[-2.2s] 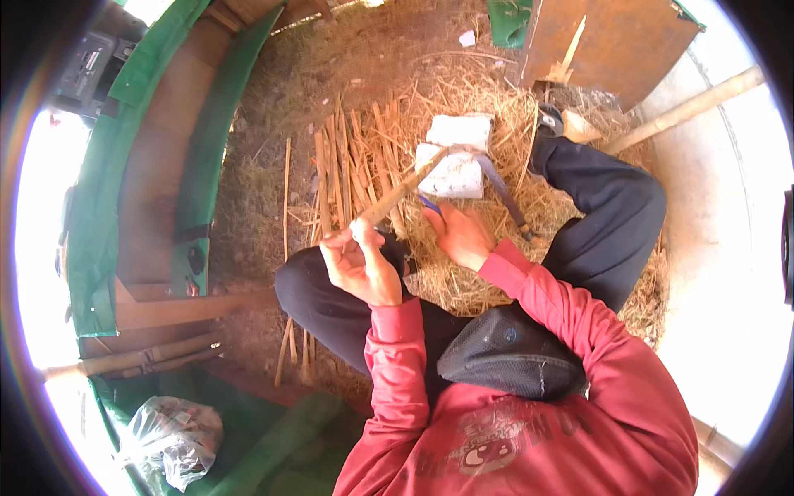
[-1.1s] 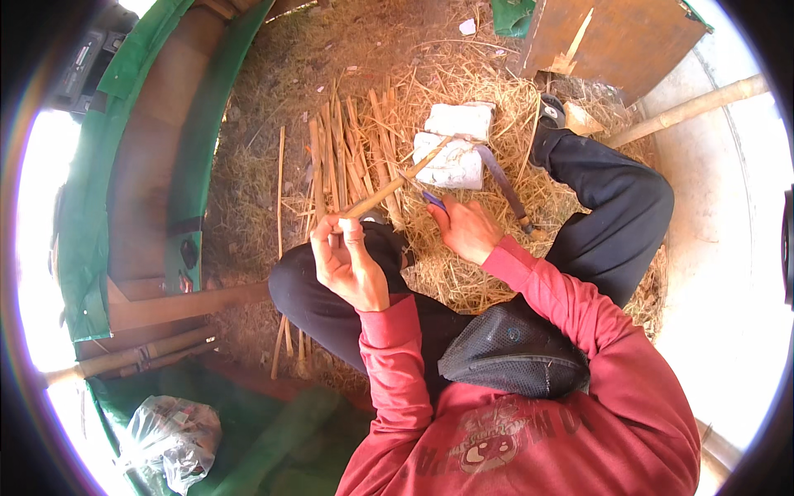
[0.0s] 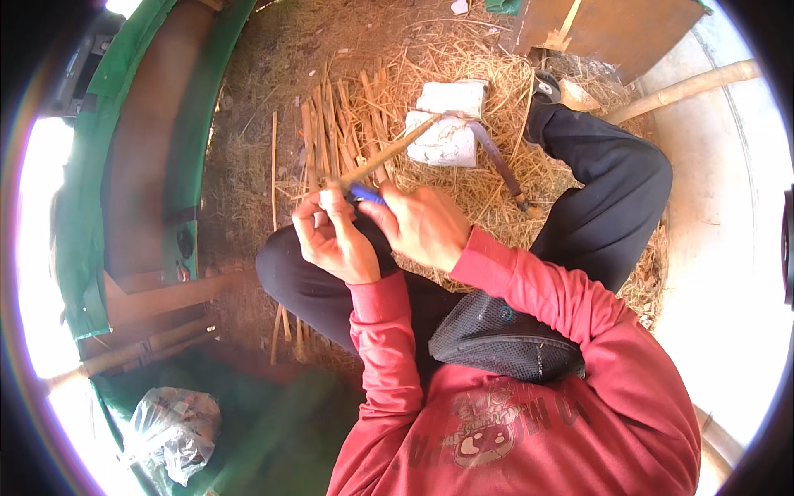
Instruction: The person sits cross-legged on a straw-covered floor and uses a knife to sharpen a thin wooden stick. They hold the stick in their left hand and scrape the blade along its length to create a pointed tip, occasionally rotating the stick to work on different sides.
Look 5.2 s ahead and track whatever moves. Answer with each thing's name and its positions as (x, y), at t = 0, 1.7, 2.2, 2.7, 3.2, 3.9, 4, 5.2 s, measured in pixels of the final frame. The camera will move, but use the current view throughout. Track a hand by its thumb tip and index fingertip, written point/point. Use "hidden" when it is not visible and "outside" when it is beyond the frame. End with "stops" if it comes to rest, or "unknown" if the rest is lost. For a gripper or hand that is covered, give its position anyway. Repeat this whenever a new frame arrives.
thin bamboo stick: (380, 157) (384, 152) (386, 144) (387, 149) (397, 149) (389, 150) (398, 148) (381, 154)
small blue-handled knife: (365, 193) (390, 168) (403, 154) (426, 131) (389, 179) (406, 160) (489, 144) (405, 163)
left hand: (328, 189)/(328, 193) (332, 184)/(327, 180) (328, 179)/(325, 175) (341, 187)/(332, 181) (351, 183)/(340, 170) (346, 188)/(336, 177) (354, 180)/(345, 171) (340, 176)/(336, 169)
right hand: (369, 209)/(391, 200) (395, 179)/(415, 186) (411, 168)/(424, 171) (425, 136)/(431, 152) (400, 186)/(415, 182) (432, 165)/(443, 169) (481, 147)/(485, 157) (409, 174)/(418, 171)

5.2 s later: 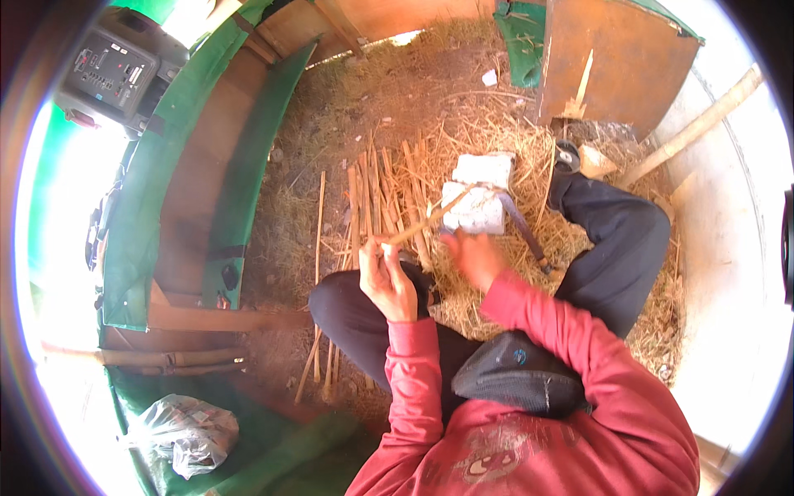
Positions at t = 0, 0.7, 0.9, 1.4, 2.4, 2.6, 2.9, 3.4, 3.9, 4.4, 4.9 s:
thin bamboo stick: (424, 223) (447, 219) (454, 217) (447, 220) (452, 218) (446, 220) (446, 215) (454, 212) (456, 211) (454, 211) (462, 205)
small blue-handled knife: (443, 232) (452, 234) (455, 242) (445, 242) (465, 234) (446, 243) (457, 231) (495, 220) (429, 245) (442, 235) (449, 234)
left hand: (390, 238)/(387, 232) (414, 248)/(406, 237) (419, 246)/(412, 233) (413, 247)/(410, 236) (412, 245)/(406, 234) (405, 242)/(398, 231) (403, 240)/(393, 229) (399, 239)/(392, 227) (404, 238)/(404, 228) (405, 231)/(406, 223) (408, 226)/(408, 214)
right hand: (446, 241)/(454, 240) (454, 244)/(462, 239) (453, 252)/(463, 250) (445, 255)/(456, 248) (456, 247)/(467, 244) (448, 253)/(459, 249) (451, 242)/(462, 238) (488, 227)/(493, 229) (442, 254)/(453, 250) stops

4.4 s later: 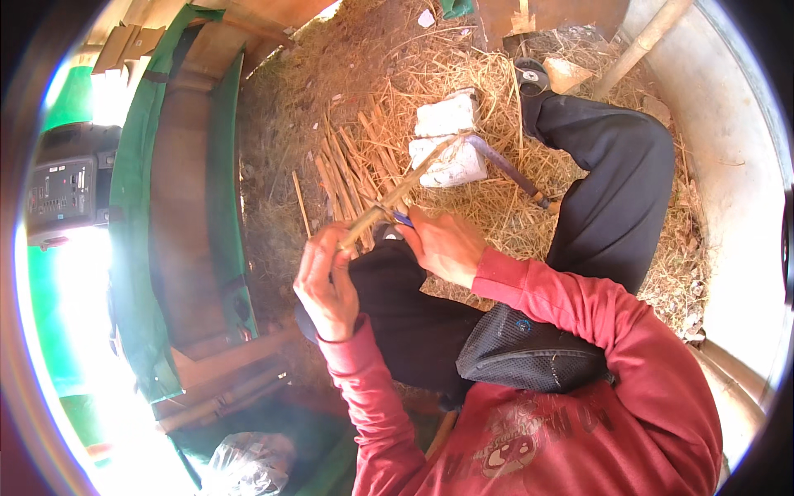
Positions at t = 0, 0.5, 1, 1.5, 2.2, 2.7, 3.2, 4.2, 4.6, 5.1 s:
thin bamboo stick: (393, 197) (399, 188) (392, 187) (409, 187) (393, 212) (402, 209) (400, 204) (387, 218) (397, 213) (400, 200)
small blue-handled knife: (401, 218) (406, 216) (398, 211) (489, 177) (414, 193) (437, 199) (420, 194) (403, 227) (412, 218) (441, 202)
left hand: (347, 239)/(345, 230) (347, 233)/(344, 220) (334, 230)/(329, 216) (348, 239)/(336, 226) (361, 254)/(352, 239) (364, 246)/(361, 229) (367, 240)/(359, 221) (362, 263)/(352, 250) (364, 248)/(354, 237) (366, 241)/(356, 233)
right hand: (404, 233)/(418, 222) (404, 237)/(418, 227) (405, 221)/(421, 214) (469, 187)/(478, 181) (413, 206)/(421, 198) (434, 208)/(443, 196) (427, 199)/(432, 192) (410, 239)/(419, 228) (425, 220)/(435, 210) (435, 222)/(444, 207)

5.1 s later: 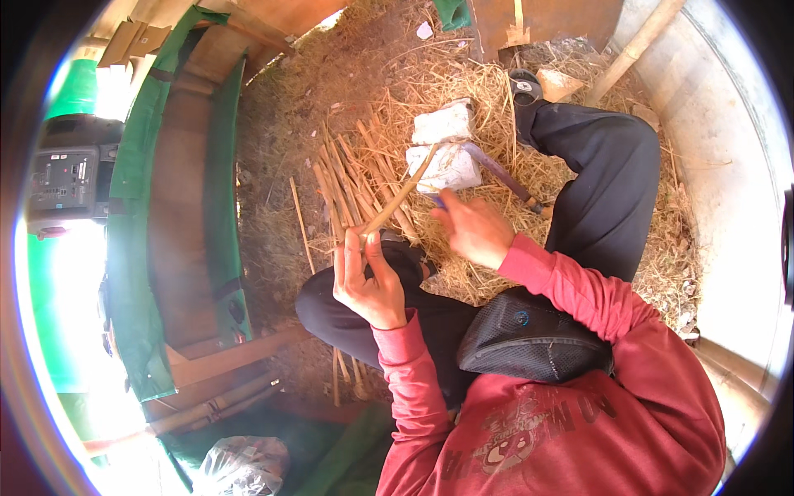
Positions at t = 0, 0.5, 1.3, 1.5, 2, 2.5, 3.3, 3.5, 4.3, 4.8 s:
thin bamboo stick: (401, 195) (395, 189) (395, 184) (392, 184) (395, 180) (395, 180) (384, 194) (387, 191) (378, 184) (385, 184)
small blue-handled knife: (438, 201) (414, 201) (469, 159) (393, 221) (407, 202) (423, 186) (454, 157) (401, 210) (418, 189) (483, 169)
left hand: (368, 234)/(358, 226) (350, 233)/(347, 227) (349, 228)/(335, 224) (347, 224)/(331, 222) (354, 215)/(340, 212) (351, 217)/(338, 215) (338, 238)/(331, 234) (343, 235)/(335, 227) (356, 218)/(343, 207) (366, 212)/(351, 202)
right hand: (433, 219)/(441, 206) (416, 214)/(421, 202) (467, 172)/(471, 170) (403, 219)/(408, 211) (410, 212)/(417, 205) (409, 205)/(417, 194) (454, 166)/(457, 161) (409, 210)/(416, 203) (422, 191)/(432, 186) (471, 176)/(473, 160)

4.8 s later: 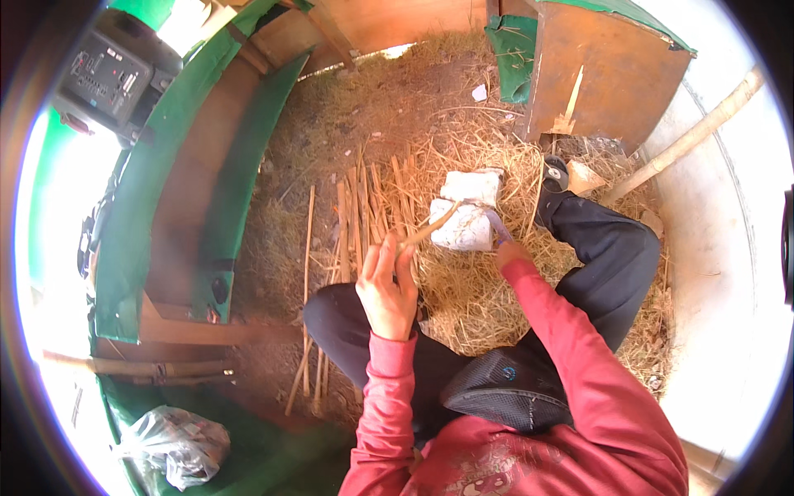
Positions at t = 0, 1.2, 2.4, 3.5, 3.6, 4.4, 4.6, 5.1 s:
thin bamboo stick: (428, 229) (419, 234) (439, 241) (429, 246) (429, 245) (433, 246) (431, 241) (428, 246)
small blue-handled knife: (498, 241) (423, 247) (427, 269) (418, 276) (422, 272) (437, 270) (425, 271) (430, 254)
left hand: (404, 248)/(393, 235) (372, 260)/(369, 248) (410, 275)/(407, 267) (397, 278)/(394, 273) (396, 278)/(394, 273) (397, 278)/(393, 269) stops
right hand: (486, 244)/(490, 230) (425, 259)/(434, 250) (430, 285)/(433, 266) (433, 284)/(440, 274) (436, 282)/(443, 273) (437, 284)/(444, 275) (430, 279)/(437, 271) (441, 263)/(449, 258)

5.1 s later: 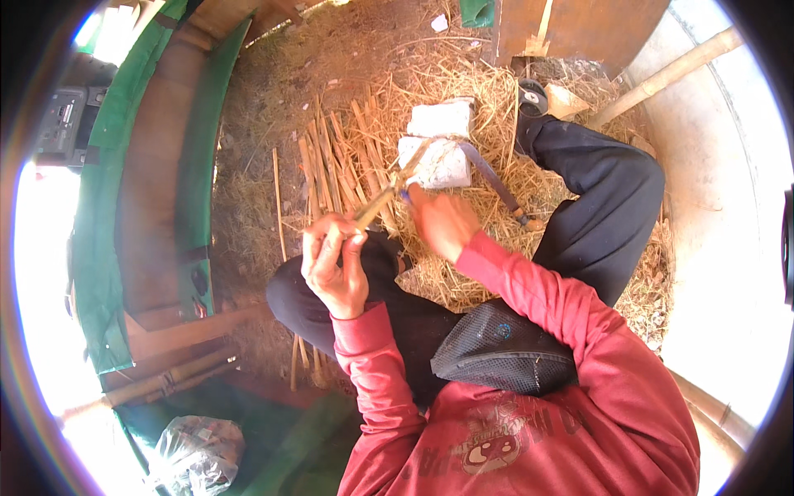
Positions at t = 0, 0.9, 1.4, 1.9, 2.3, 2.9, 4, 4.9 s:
small blue-handled knife: (404, 195) (428, 201) (401, 209) (424, 197) (410, 218) (400, 201) (394, 207) (410, 197)
left hand: (360, 231)/(352, 221) (371, 225)/(367, 219) (360, 229)/(351, 222) (379, 222)/(371, 215) (347, 232)/(339, 226) (351, 230)/(342, 224) (339, 225)/(332, 218) (330, 222)/(326, 212)
right hand: (418, 203)/(427, 196) (431, 212)/(438, 206) (402, 214)/(410, 206) (422, 204)/(432, 200) (411, 224)/(422, 218) (407, 214)/(414, 205) (399, 223)/(404, 211) (412, 206)/(416, 194)

